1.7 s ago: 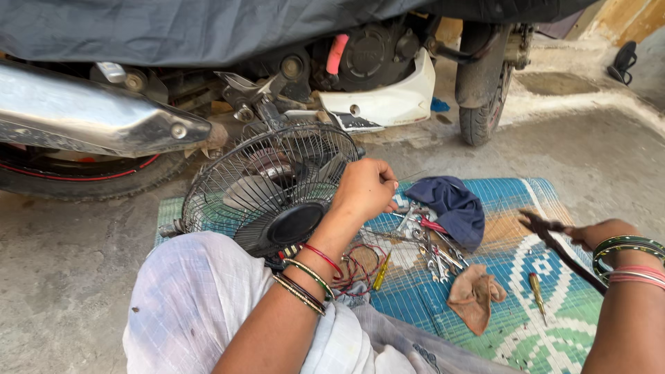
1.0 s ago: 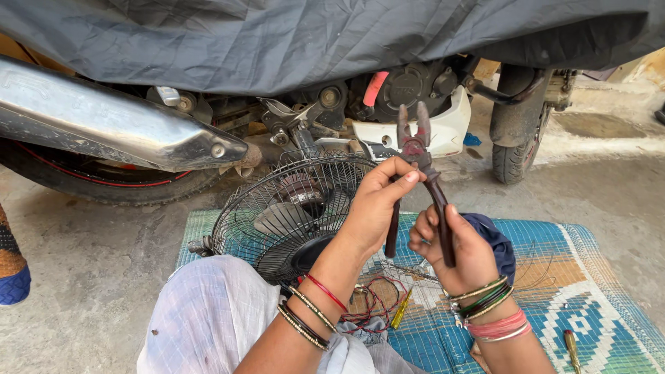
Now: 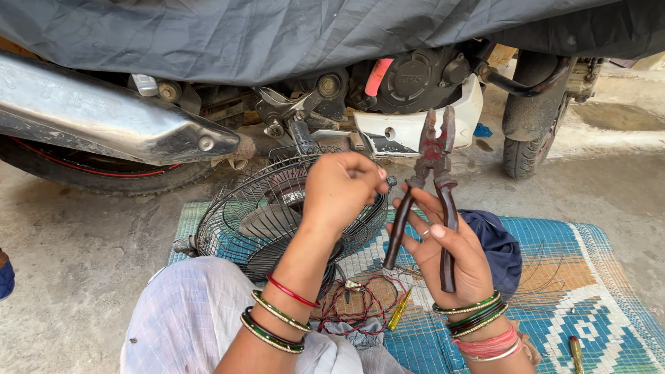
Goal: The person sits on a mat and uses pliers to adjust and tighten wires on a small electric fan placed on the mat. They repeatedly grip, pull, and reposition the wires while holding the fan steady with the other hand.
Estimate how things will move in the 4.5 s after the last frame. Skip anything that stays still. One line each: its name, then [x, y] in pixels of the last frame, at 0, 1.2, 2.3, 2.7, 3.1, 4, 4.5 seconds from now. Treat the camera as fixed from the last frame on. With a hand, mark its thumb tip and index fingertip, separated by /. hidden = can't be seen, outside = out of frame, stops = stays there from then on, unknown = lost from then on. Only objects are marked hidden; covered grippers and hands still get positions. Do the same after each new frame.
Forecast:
pliers with dark brown handles: [431, 182] [410, 200] [399, 187] [397, 181] [400, 177] [436, 119] [462, 156]
small black table fan: [286, 218] [296, 223] [285, 219] [286, 222] [290, 222] [296, 218] [307, 219]
left hand: [382, 171]/[381, 178] [349, 169]/[355, 157] [375, 186]/[360, 173] [379, 182]/[364, 171] [365, 173]/[368, 167] [375, 182]/[382, 182] [375, 179]/[382, 173]
right hand: [434, 228]/[420, 195] [400, 217]/[398, 225] [379, 201]/[377, 203] [370, 204]/[374, 202] [372, 202]/[378, 201] [408, 166]/[417, 160] [439, 181]/[445, 179]

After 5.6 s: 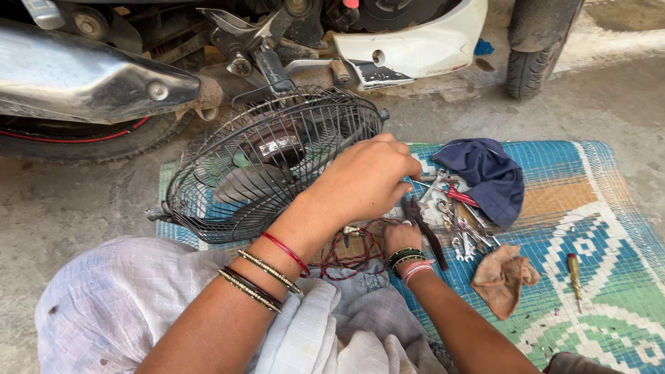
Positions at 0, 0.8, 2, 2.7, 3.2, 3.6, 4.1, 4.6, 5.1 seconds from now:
small black table fan: [270, 166] [270, 166] [249, 170] [258, 183] [256, 180] [251, 182] [258, 179] stops
left hand: [403, 190]/[412, 181] [406, 192]/[411, 184] [333, 133]/[329, 113] [324, 114]/[325, 108] [330, 103]/[331, 103] [330, 98]/[329, 103] [333, 91]/[325, 98] [340, 103]/[341, 85] [337, 115]/[333, 58]
right hand: [390, 232]/[391, 233] [381, 234]/[380, 234] [361, 136]/[363, 129] [350, 127]/[368, 124] [347, 129]/[358, 127] [340, 142]/[347, 136] [359, 128]/[361, 127] [359, 121]/[358, 116] [362, 116]/[364, 115]

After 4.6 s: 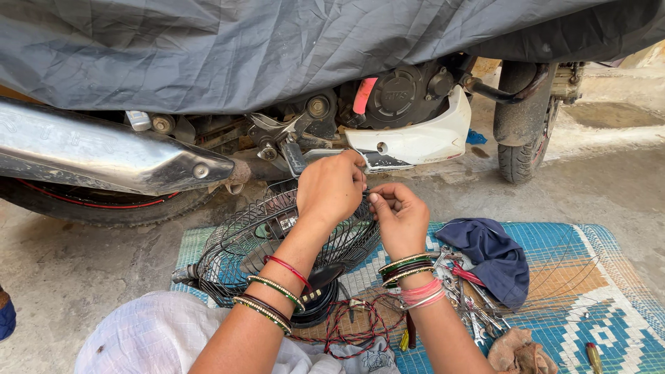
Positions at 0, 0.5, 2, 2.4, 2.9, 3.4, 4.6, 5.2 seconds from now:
pliers with dark brown handles: [410, 330] [410, 330] [410, 330] [412, 307] [414, 302] [422, 266] [365, 356] [365, 359]
small black table fan: [285, 245] [286, 248] [289, 244] [283, 255] [275, 256] [277, 257] [278, 251] [277, 251]
left hand: [359, 182]/[360, 168] [356, 192]/[353, 147] [351, 183]/[360, 170] [348, 186]/[360, 172] [346, 186]/[361, 162] [343, 186]/[361, 156] [338, 188]/[362, 152] [342, 186]/[357, 145]
right hand: [374, 196]/[373, 192] [377, 193]/[378, 191] [405, 198]/[401, 198] [411, 305]/[433, 301] [409, 291]/[413, 299] [433, 232]/[431, 236] [452, 238]/[430, 225] [431, 268]/[417, 241]

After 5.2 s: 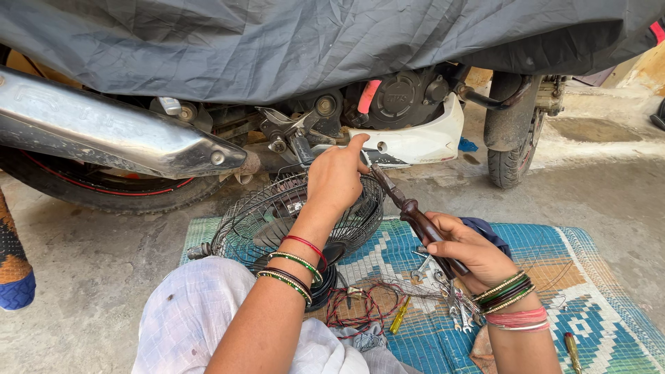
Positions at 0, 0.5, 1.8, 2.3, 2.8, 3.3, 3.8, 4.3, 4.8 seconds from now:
pliers with dark brown handles: [412, 213] [413, 216] [413, 221] [412, 220] [398, 222] [397, 220] stops
left hand: [353, 174]/[367, 138] [353, 172]/[363, 134] [355, 166]/[359, 126] [371, 165]/[367, 164] [376, 168]/[365, 169] [378, 168]/[363, 164] [378, 171]/[356, 153] [371, 154]/[356, 154] [361, 156]/[363, 155]
right hand: [430, 246]/[417, 225] [430, 258]/[428, 250] [421, 271]/[434, 256] [419, 266]/[429, 249] [400, 270]/[411, 254] [396, 265]/[408, 249] [402, 268]/[412, 256] [404, 265]/[409, 252] [414, 260]/[409, 242]

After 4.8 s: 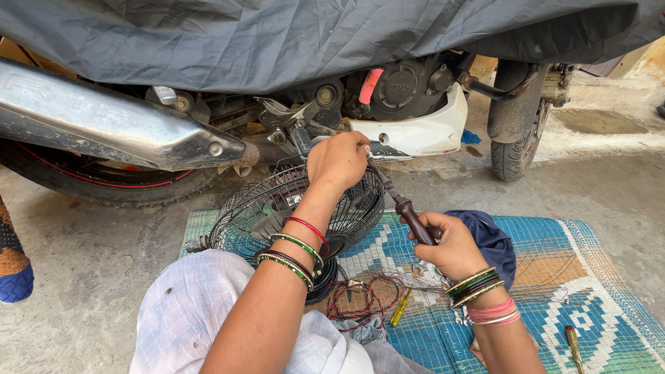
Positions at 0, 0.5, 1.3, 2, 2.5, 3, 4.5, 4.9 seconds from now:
pliers with dark brown handles: [404, 208] [411, 207] [424, 170] [421, 130] [442, 157] [449, 206] [427, 213] [422, 213]
left hand: [365, 147]/[366, 145] [362, 155]/[358, 136] [358, 155]/[361, 131] [360, 152]/[353, 130] [360, 152]/[352, 132] [369, 150]/[371, 134] [429, 198]/[420, 212] [425, 206]/[414, 206]
right hand: [416, 252]/[412, 235] [431, 246]/[423, 232] [459, 181]/[446, 175] [455, 127]/[430, 124] [477, 151]/[469, 151] [473, 255]/[454, 225] [446, 236]/[440, 234] [437, 238]/[431, 218]

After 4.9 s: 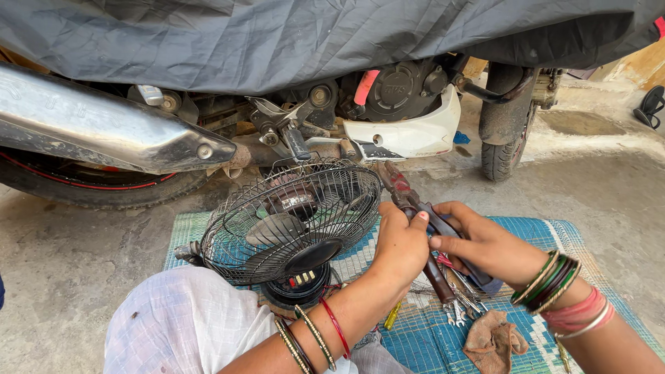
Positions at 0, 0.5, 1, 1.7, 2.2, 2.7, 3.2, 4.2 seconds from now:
pliers with dark brown handles: [421, 216] [428, 210] [422, 207] [424, 206] [429, 208] [429, 209] [427, 211] [441, 202]
left hand: [425, 209]/[413, 209] [445, 205]/[421, 225] [443, 199]/[415, 222] [433, 189]/[401, 211] [435, 197]/[400, 212] [445, 244]/[406, 225] [451, 252]/[419, 234] [458, 219]/[444, 209]
right hand: [437, 242]/[429, 221] [443, 254]/[427, 221] [444, 242]/[427, 212] [447, 229]/[420, 199] [463, 224]/[434, 205] [459, 252]/[439, 218] [451, 256]/[436, 220] [448, 248]/[434, 215]

